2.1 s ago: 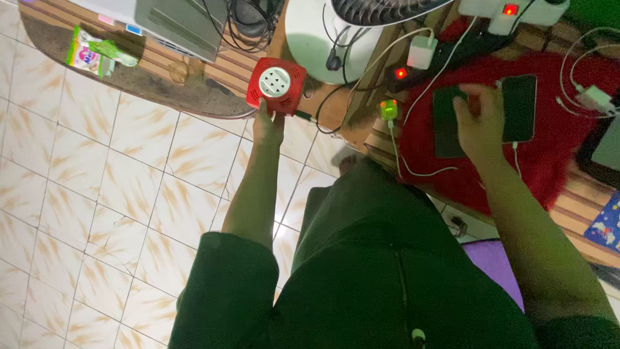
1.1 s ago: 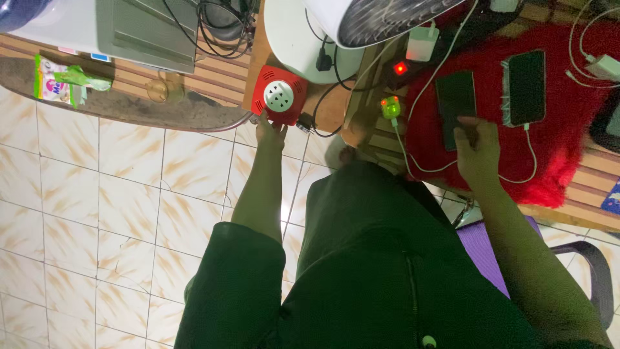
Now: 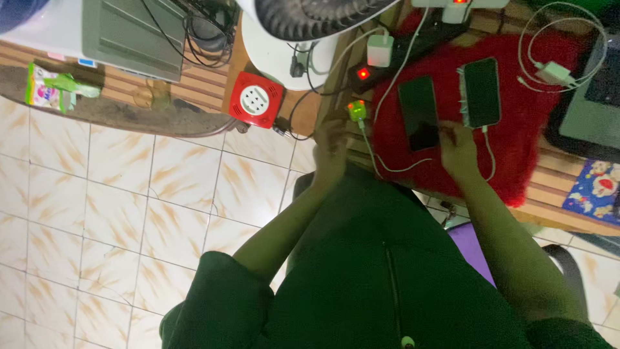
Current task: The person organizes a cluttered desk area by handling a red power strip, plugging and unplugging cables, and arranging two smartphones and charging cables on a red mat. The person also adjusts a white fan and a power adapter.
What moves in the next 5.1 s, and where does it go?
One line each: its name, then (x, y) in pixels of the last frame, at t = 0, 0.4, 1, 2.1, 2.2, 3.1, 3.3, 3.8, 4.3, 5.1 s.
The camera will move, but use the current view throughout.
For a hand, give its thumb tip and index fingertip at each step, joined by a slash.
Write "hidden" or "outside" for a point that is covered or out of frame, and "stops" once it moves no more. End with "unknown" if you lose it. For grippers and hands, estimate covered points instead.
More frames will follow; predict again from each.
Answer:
black smartphone: (419, 113) (421, 109) (425, 106) (439, 105) stops
left hand: (341, 139)/(336, 127) (406, 144)/(388, 125) (409, 143)/(390, 123) (394, 145)/(382, 132) (388, 147)/(376, 135) (386, 145)/(376, 135) (387, 145)/(378, 134) (391, 146)/(384, 134) (386, 150)/(370, 139) (385, 144)/(366, 136)
right hand: (443, 134)/(443, 123) (443, 134)/(439, 121) (429, 134)/(424, 121) (439, 134)/(432, 125) (440, 134)/(434, 125) (469, 126)/(461, 121) (489, 115)/(489, 107) (476, 127)/(482, 107) (481, 129)/(490, 110) (478, 130)/(489, 111)

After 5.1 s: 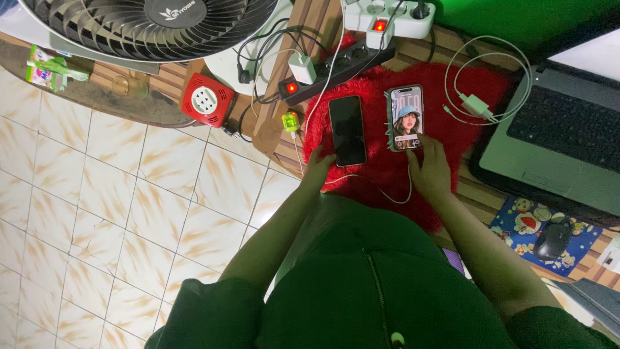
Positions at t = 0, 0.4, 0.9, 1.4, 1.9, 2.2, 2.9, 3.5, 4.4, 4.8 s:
smartphone in spiky pale case: (406, 117) (408, 118) (405, 117) (407, 117) (413, 112) (417, 131) (420, 140) (399, 126) (351, 113) (342, 115)
white charging cable: (399, 202) (399, 202) (399, 202) (399, 202) (399, 202) (399, 202) (399, 202) (399, 202) (381, 182) (372, 169)
left hand: (333, 156)/(321, 146) (337, 158)/(323, 147) (346, 150)/(334, 139) (400, 115)/(405, 124) (392, 121)/(397, 117) (392, 137)/(398, 132) (393, 147)/(399, 144) (362, 118)/(385, 118) (314, 98)/(366, 94) (307, 104)/(350, 94)
right hand: (409, 154)/(421, 135) (384, 150)/(425, 122) (388, 150)/(421, 113) (392, 147)/(430, 113) (412, 144)/(444, 116) (422, 126)/(442, 105) (409, 126)/(443, 109) (426, 122)/(415, 102) (378, 149)/(363, 161) (370, 146)/(361, 162)

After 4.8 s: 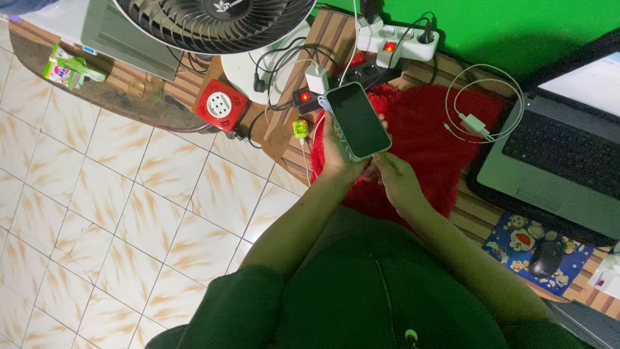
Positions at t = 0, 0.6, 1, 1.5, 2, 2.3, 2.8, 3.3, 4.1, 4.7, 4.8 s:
smartphone in spiky pale case: (356, 121) (366, 124) (383, 132) (402, 132) (410, 134) (406, 134) (407, 126) stops
white charging cable: (379, 177) (391, 171) (404, 182) (407, 189) (407, 189) (407, 189) (407, 189) (374, 167) (350, 119) (347, 144) (348, 144)
black power adapter: (370, 8) (370, 8) (370, 8) (370, 8) (370, 8) (370, 8) (370, 8) (370, 8) (370, 8) (388, 5) (388, 7)
left hand: (324, 110)/(364, 104) (339, 109)/(377, 115) (363, 120)/(387, 126) (383, 124)/(403, 129) (395, 123)/(401, 122) (394, 129)/(392, 131) (332, 163)/(336, 159) (324, 182)/(326, 175) (356, 131)/(362, 122) (347, 121)/(355, 118) (348, 118)/(357, 116)
right hand: (379, 154)/(369, 170) (420, 138)/(405, 146) (417, 141)/(409, 150) (429, 147)/(411, 156) (441, 146)/(422, 153) (440, 150)/(422, 153) (392, 220)/(395, 205) (395, 207)/(394, 201) (353, 111)/(351, 110) (375, 8)/outside (374, 10)/(389, 2)

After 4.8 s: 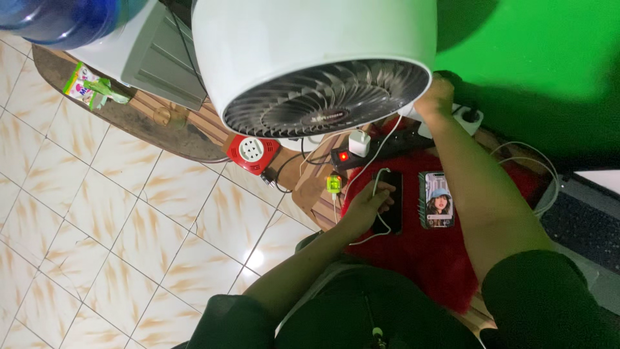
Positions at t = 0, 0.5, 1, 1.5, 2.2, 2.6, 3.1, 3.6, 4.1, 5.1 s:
white charging cable: (378, 211) (378, 211) (370, 170) (369, 178) (402, 246) (390, 243) (393, 285) (402, 247) (429, 224) (423, 242)
black power adapter: (427, 86) (430, 100) (433, 117) (429, 211) (442, 253) (439, 256) (427, 235) (444, 270) (462, 309) (474, 318)
left hand: (385, 192)/(392, 190) (385, 192)/(392, 190) (378, 202)/(387, 200) (383, 233)/(390, 238) (361, 275)/(379, 259) (360, 262)/(378, 252) (376, 299)/(411, 295) (345, 261)/(373, 227) (350, 231)/(370, 226) (408, 257)/(413, 259)
right hand: (411, 84)/(425, 78) (409, 79)/(424, 83) (414, 124)/(427, 112) (418, 207)/(413, 193) (456, 231)/(430, 213) (449, 240)/(445, 216) (418, 234)/(429, 207) (368, 319)/(349, 294) (446, 290)/(446, 300) (486, 260)/(459, 291)

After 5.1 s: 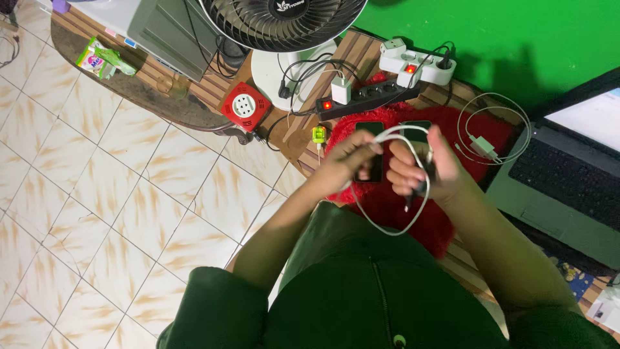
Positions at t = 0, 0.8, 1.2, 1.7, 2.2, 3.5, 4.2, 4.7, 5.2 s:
white charging cable: (389, 141) (374, 147) (378, 139) (382, 149) (384, 143) (389, 139) (383, 153) (381, 156) (381, 150)
black power adapter: (422, 174) (417, 158) (416, 160) (429, 184) (424, 177) (427, 153) (405, 163) (402, 165) (404, 158)
left hand: (373, 148)/(378, 151) (331, 126)/(340, 129) (311, 121)/(324, 124) (302, 116)/(311, 120) (362, 135)/(381, 144) (365, 141)/(388, 142) (362, 134)/(375, 135) (364, 131)/(378, 139) (358, 129)/(365, 149)
right hand: (435, 127)/(414, 163) (434, 124)/(404, 139) (415, 147)/(398, 143) (426, 182)/(411, 183) (426, 166)/(409, 166) (447, 116)/(418, 106) (412, 131)/(393, 120) (404, 134)/(388, 123) (412, 126)/(393, 123)

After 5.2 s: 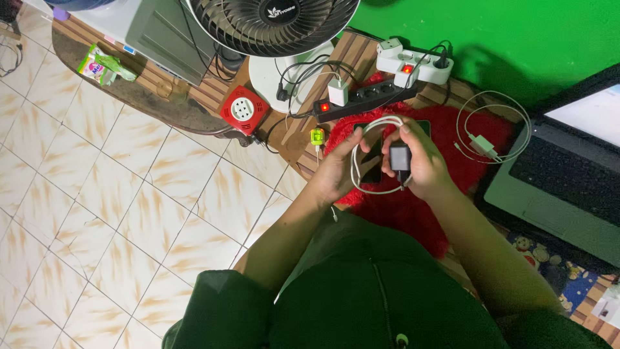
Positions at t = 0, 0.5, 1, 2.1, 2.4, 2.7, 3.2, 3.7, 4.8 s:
white charging cable: (376, 151) (374, 146) (354, 132) (366, 158) (366, 153) (371, 158) (367, 150) (386, 152) (379, 152)
black power adapter: (400, 159) (387, 148) (362, 117) (369, 157) (365, 156) (365, 160) (355, 153) (368, 169) (366, 166)
left hand: (352, 131)/(360, 151) (355, 122)/(379, 132) (323, 103)/(344, 112) (345, 124)/(365, 139) (347, 124)/(365, 138) (350, 127)/(365, 144) (335, 118)/(353, 136) (360, 137)/(372, 154) (361, 135)/(373, 136)
right hand: (406, 126)/(388, 124) (398, 118)/(393, 112) (382, 180)/(353, 185) (404, 172)/(407, 170) (402, 156)/(406, 155) (402, 147)/(403, 147) (416, 155)/(418, 153) (419, 135)/(419, 124) (394, 147)/(389, 131)

